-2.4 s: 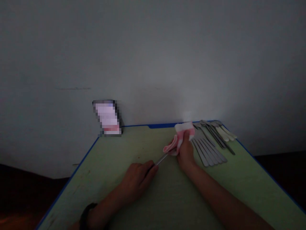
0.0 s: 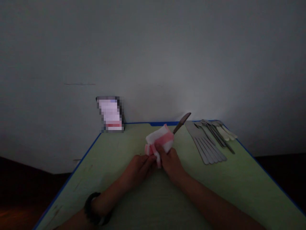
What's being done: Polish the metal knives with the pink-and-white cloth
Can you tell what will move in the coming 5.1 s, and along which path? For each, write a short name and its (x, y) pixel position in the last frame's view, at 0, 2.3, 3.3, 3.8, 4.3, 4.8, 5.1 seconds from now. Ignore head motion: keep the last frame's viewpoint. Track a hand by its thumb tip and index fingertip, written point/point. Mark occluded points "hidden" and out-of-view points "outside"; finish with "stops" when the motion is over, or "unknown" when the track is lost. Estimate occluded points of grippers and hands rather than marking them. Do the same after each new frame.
metal table knife: (170, 137) (162, 143) (165, 147) (170, 148) (170, 147) (166, 142) (158, 137)
pink-and-white striped cloth: (159, 142) (177, 128) (168, 132) (183, 123) (172, 133) (161, 143) (158, 153)
left hand: (155, 155)/(152, 171) (154, 154)/(155, 167) (159, 159)/(156, 171) (163, 165)/(159, 178) (160, 162)/(155, 177) (156, 162)/(156, 173) (154, 156)/(155, 172)
right hand: (158, 144)/(160, 156) (183, 123)/(173, 127) (175, 127)/(170, 137) (190, 118)/(184, 126) unknown

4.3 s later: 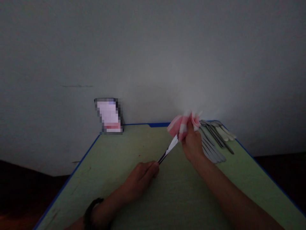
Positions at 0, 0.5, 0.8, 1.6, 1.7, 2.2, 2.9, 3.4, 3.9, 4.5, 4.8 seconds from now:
metal table knife: (169, 149) (165, 144) (157, 140) (192, 140) (192, 140) stops
pink-and-white striped cloth: (171, 135) (159, 146) (157, 156) (158, 153) (157, 153) (155, 147) (154, 147) (163, 172) (157, 181) (174, 178) (165, 186)
left hand: (158, 165)/(154, 180) (154, 165)/(155, 176) (153, 159)/(154, 175) (158, 165)/(165, 153) (158, 164)/(165, 152) (157, 160)/(157, 144) (155, 160)/(158, 152) (156, 160)/(159, 154) (155, 158)/(151, 162) (177, 198)/(183, 172) (152, 172)/(160, 163)

